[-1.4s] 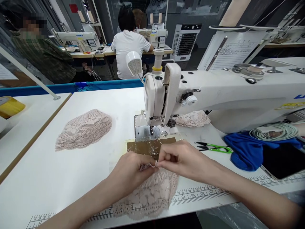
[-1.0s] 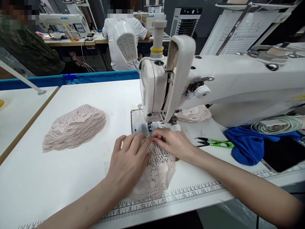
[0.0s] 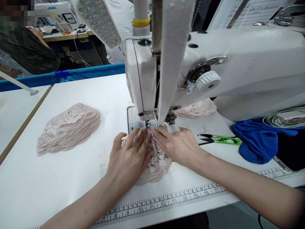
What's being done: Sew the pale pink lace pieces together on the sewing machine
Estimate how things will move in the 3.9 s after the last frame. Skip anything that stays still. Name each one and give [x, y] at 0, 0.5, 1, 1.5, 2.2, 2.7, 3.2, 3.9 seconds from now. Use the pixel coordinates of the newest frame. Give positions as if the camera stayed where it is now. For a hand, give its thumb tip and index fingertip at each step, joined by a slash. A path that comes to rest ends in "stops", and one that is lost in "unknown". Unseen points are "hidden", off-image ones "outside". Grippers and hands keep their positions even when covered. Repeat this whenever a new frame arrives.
pale pink lace piece: [152, 160] [153, 159] [153, 153] [149, 146] [148, 132] [151, 142] [149, 141] [150, 136]
left hand: [151, 147]/[153, 133] [151, 147]/[152, 134] [150, 144]/[151, 131] [148, 176]/[150, 165] [151, 139]/[138, 145] [144, 151]/[148, 151] [144, 154]/[153, 146] [143, 144]/[152, 136]
right hand: [160, 136]/[155, 132] [160, 135]/[155, 131] [161, 133]/[155, 128] [168, 156]/[168, 157] [162, 129]/[157, 131] [166, 145]/[159, 149] [164, 145]/[157, 149] [163, 137]/[156, 138]

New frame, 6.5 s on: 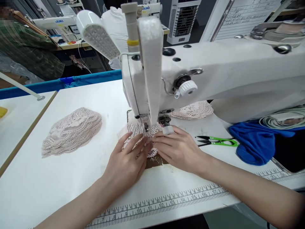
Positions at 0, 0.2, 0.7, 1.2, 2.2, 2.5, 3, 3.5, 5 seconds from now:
pale pink lace piece: [144, 136] [145, 135] [143, 131] [140, 127] [138, 126] [136, 123] [135, 120] [134, 120] [152, 151]
left hand: [146, 153]/[153, 145] [144, 153]/[152, 144] [144, 147]/[151, 140] [145, 144]/[151, 135] [144, 145]/[149, 137] [144, 143]/[149, 135] [145, 142]/[149, 134] [140, 137]/[143, 128] [149, 151]/[153, 141]
right hand: [160, 143]/[154, 147] [159, 143]/[153, 146] [158, 139]/[152, 140] [157, 133]/[154, 135] [154, 137]/[152, 134] [154, 135]/[153, 135] [153, 135]/[152, 133] [153, 135]/[152, 131] [154, 138]/[154, 132]

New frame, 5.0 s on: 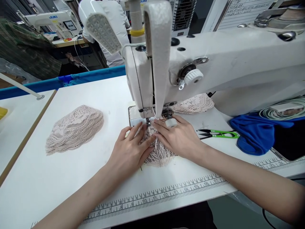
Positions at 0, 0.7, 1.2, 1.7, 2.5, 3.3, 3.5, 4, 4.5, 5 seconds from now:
pale pink lace piece: [155, 146] [156, 146] [154, 142] [154, 141] [152, 137] [150, 135] [151, 132] [148, 128] [146, 124] [144, 121]
left hand: [152, 145]/[155, 136] [152, 145]/[154, 134] [153, 157]/[155, 141] [154, 157]/[153, 136] [143, 144]/[151, 134] [143, 142]/[152, 133] [144, 144]/[153, 136] [144, 141]/[152, 134] [147, 142]/[151, 134] [148, 143]/[151, 133]
right hand: [156, 133]/[156, 128] [158, 132]/[155, 127] [158, 144]/[155, 139] [160, 140]/[154, 141] [162, 139]/[155, 141] [161, 136]/[153, 137] [160, 137]/[153, 138] [160, 135]/[152, 136] [160, 135]/[152, 134] [163, 131]/[151, 129]

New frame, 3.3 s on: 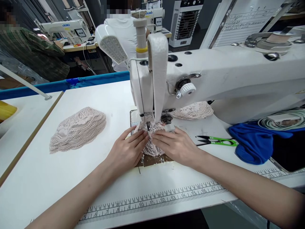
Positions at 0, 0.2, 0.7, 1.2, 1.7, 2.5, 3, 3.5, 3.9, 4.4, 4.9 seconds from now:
pale pink lace piece: [150, 138] [150, 135] [149, 131] [147, 128] [145, 125] [142, 122] [141, 119] [141, 118] [135, 147] [145, 164] [142, 166]
left hand: [143, 145]/[152, 137] [144, 147]/[153, 140] [144, 144]/[151, 137] [146, 145]/[151, 137] [148, 146]/[151, 137] [148, 144]/[149, 133] [148, 141]/[149, 130] [142, 134]/[142, 124] [159, 171]/[167, 166] [141, 141]/[138, 147] [152, 152]/[151, 141]
right hand: [160, 140]/[153, 140] [159, 141]/[152, 141] [159, 139]/[152, 139] [159, 139]/[152, 138] [162, 135]/[151, 133] [163, 136]/[152, 134] [162, 133]/[152, 131] [168, 129]/[158, 129] [166, 130]/[160, 132] [152, 154]/[160, 153] [151, 151]/[152, 154]

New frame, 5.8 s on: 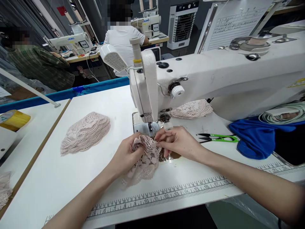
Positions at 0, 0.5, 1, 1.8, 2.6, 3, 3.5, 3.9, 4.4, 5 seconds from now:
pale pink lace piece: [144, 159] [144, 155] [146, 157] [147, 158] [143, 183] [143, 171] [147, 163] [146, 158] [144, 155] [144, 156]
left hand: [143, 146]/[145, 148] [141, 148]/[147, 147] [144, 148]/[150, 146] [148, 151]/[151, 148] [152, 154]/[155, 159] [149, 147]/[147, 133] [147, 151]/[155, 140] [150, 146]/[156, 138] [152, 142]/[155, 133] [152, 142]/[154, 133]
right hand: [155, 145]/[156, 142] [158, 144]/[155, 146] [158, 145]/[154, 145] [160, 145]/[158, 148] [157, 152]/[157, 155] [158, 139]/[158, 143] [156, 134]/[158, 137] [163, 139]/[156, 138] [162, 138]/[157, 136] [162, 138]/[155, 133]

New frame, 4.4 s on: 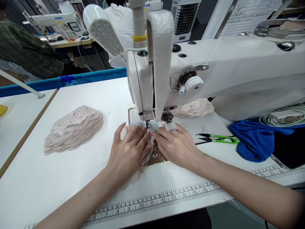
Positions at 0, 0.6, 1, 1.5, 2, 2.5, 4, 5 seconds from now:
pale pink lace piece: [141, 156] [140, 157] [137, 153] [132, 138] [143, 135] [145, 138] [132, 129] [132, 124]
left hand: [149, 142]/[153, 132] [149, 142]/[152, 132] [148, 142]/[152, 133] [131, 154]/[141, 156] [148, 137]/[146, 138] [147, 146]/[144, 149] [147, 146]/[152, 137] [147, 146]/[151, 135]
right hand: [160, 137]/[155, 135] [160, 137]/[153, 132] [158, 136]/[153, 129] [157, 140]/[153, 143] [157, 129]/[155, 131] [158, 139]/[155, 141] [155, 137]/[153, 137] [154, 138]/[151, 133]

